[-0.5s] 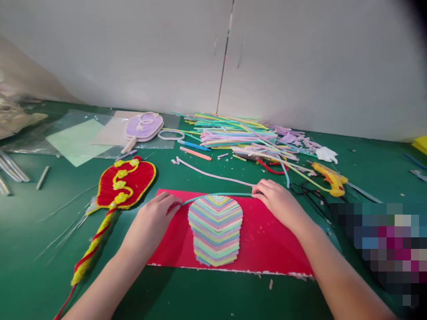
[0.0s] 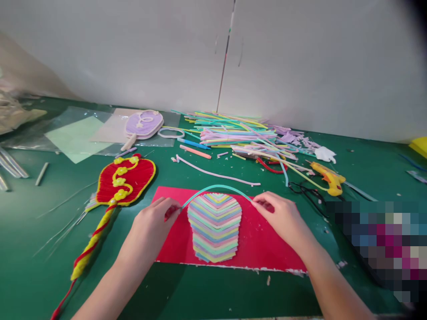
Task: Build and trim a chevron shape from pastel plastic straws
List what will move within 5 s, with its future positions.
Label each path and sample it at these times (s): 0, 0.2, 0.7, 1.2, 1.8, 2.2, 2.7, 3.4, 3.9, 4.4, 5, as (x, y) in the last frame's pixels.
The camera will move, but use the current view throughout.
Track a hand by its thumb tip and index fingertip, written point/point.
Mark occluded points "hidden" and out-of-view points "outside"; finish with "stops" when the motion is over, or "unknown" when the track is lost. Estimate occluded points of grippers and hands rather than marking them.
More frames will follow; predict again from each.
pastel striped chevron piece: (215, 227) (215, 227) (215, 227) (215, 227) (215, 227) (215, 227) (215, 227) (215, 227) (224, 223) (221, 221) (218, 221)
teal pipe cleaner: (218, 186) (216, 189) (216, 194) (215, 195) (216, 196) (216, 196) (218, 194) (231, 153) (221, 162) stops
cream pipe cleaner: hidden hidden hidden hidden hidden hidden hidden (268, 150) (265, 154) (254, 162) (258, 193)
left hand: (178, 208)/(178, 211) (179, 212)/(179, 213) (179, 219)/(184, 214) (182, 222)/(188, 214) (184, 224)/(189, 215) (185, 224)/(190, 215) (186, 220)/(192, 212) (191, 168)/(195, 166) (211, 218)/(217, 197) (208, 223)/(211, 195) (202, 203)/(204, 202)
right hand: (256, 202)/(255, 205) (254, 209)/(252, 212) (253, 217)/(252, 219) (251, 221)/(243, 211) (250, 223)/(243, 213) (250, 223)/(243, 214) (249, 222)/(243, 214) (268, 172)/(262, 166) (276, 159)/(273, 159) (272, 163)/(271, 166) (245, 192)/(240, 196)

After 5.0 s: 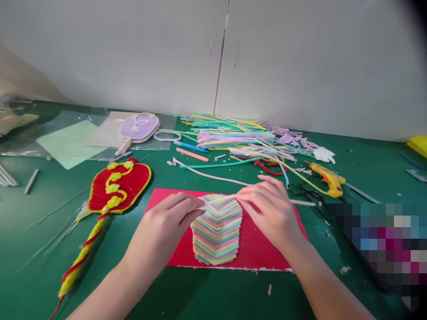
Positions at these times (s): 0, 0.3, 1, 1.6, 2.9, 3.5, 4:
cream pipe cleaner: (257, 199) (223, 191) (218, 193) (217, 194) (242, 161) (241, 166) (241, 166)
left hand: (198, 210)/(201, 209) (189, 197)/(191, 199) (188, 198)/(190, 202) (181, 216)/(185, 211) (204, 159)/(208, 155) (198, 176)/(201, 182) (196, 176)/(202, 182)
right hand: (243, 198)/(238, 202) (247, 201)/(240, 198) (250, 204)/(244, 204) (252, 217)/(245, 209) (273, 158)/(271, 156) (256, 141)/(254, 141) (242, 132)/(240, 133)

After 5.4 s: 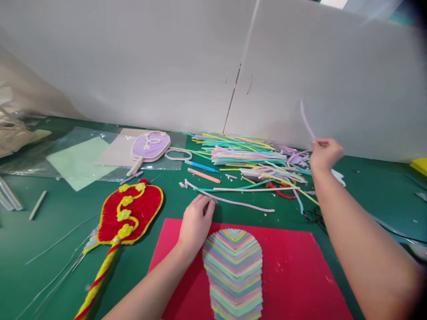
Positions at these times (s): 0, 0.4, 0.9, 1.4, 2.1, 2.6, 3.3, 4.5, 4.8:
lavender pipe cleaner: (230, 202) (230, 202) (230, 202) (230, 202) (230, 202) (230, 202) (220, 201) (237, 223) (239, 190)
lavender pipe cleaner: (308, 126) (249, 213) (242, 234) (242, 231) (237, 230) (246, 174) (247, 180) stops
left hand: (212, 201)/(217, 205) (222, 211)/(226, 198) (210, 233)/(211, 233) (199, 229)/(204, 227) (192, 250)/(196, 243) (180, 239)/(180, 226) (191, 244)/(191, 227) (203, 229)/(202, 229) (213, 189)/(214, 189)
right hand: (309, 139)/(305, 142) (275, 209)/(268, 208) (272, 237)/(268, 238) (286, 237)/(281, 238) (286, 249)/(279, 244) (273, 197)/(271, 192) (267, 215)/(269, 220) (274, 224)/(272, 225) (264, 194)/(262, 192)

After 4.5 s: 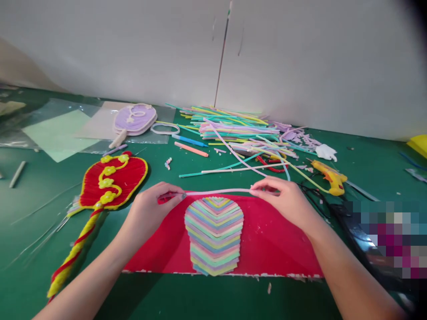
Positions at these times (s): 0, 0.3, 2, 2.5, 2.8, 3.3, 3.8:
lavender pipe cleaner: (219, 191) (225, 162) (234, 156) (221, 157) (196, 158) (243, 191) (244, 196)
lavender pipe cleaner: (235, 155) (235, 155) (239, 142) (243, 136) (244, 162) (244, 189) (244, 193)
left hand: (183, 195)/(183, 196) (196, 159)/(198, 160) (239, 190)/(248, 180) (236, 172)/(241, 168) (241, 180)/(257, 161) (231, 193)/(230, 194) (191, 189)/(194, 187)
right hand: (254, 190)/(253, 193) (250, 166)/(249, 165) (260, 162)/(254, 159) (272, 166)/(266, 164) (266, 177)/(258, 174) (263, 196)/(252, 201) (307, 206)/(294, 202)

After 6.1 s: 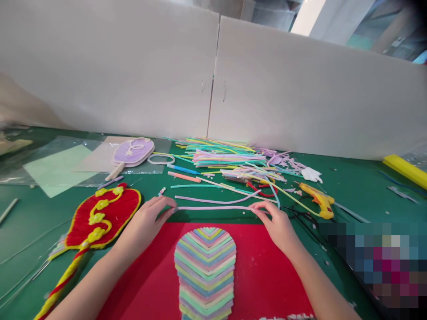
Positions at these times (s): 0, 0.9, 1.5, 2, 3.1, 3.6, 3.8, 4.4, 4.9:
pastel striped chevron piece: (206, 272) (206, 272) (206, 272) (206, 272) (205, 276) (216, 234) (216, 227) (217, 228) (222, 232)
lavender pipe cleaner: (213, 208) (210, 212) (207, 225) (206, 229) (204, 228) (216, 195) (217, 190) (218, 189) (221, 193)
left hand: (175, 210)/(174, 212) (164, 218)/(161, 224) (160, 260)/(158, 261) (170, 275)/(165, 283) (177, 269)/(174, 273) (188, 243)/(180, 238) (191, 231)/(185, 216) (191, 228)/(188, 216) (187, 231)/(186, 226)
right hand: (255, 209)/(256, 213) (258, 216)/(257, 219) (251, 244)/(250, 247) (248, 263)/(239, 250) (240, 269)/(236, 257) (252, 235)/(249, 222) (252, 226)/(250, 216) (254, 229)/(244, 230) (247, 231)/(246, 238)

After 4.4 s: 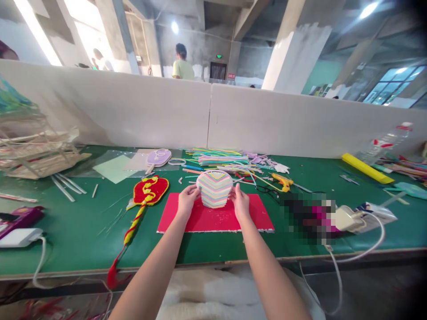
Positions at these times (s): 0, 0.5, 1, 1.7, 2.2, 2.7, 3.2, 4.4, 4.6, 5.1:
pastel striped chevron piece: (215, 189) (218, 190) (219, 191) (220, 190) (219, 190) (218, 189) (217, 198) (219, 192) (218, 191) (218, 194)
lavender pipe cleaner: (215, 169) (216, 170) (216, 173) (219, 171) (219, 172) (218, 178) (217, 223) (219, 194) (218, 168) (218, 174)
left hand: (201, 188)/(199, 186) (200, 186)/(198, 189) (196, 185)/(195, 187) (201, 186)/(200, 188) (205, 190)/(203, 191) (201, 192)/(200, 192) (194, 198)/(196, 195) (199, 195)/(197, 197) (202, 191)/(201, 195) (204, 194)/(203, 198)

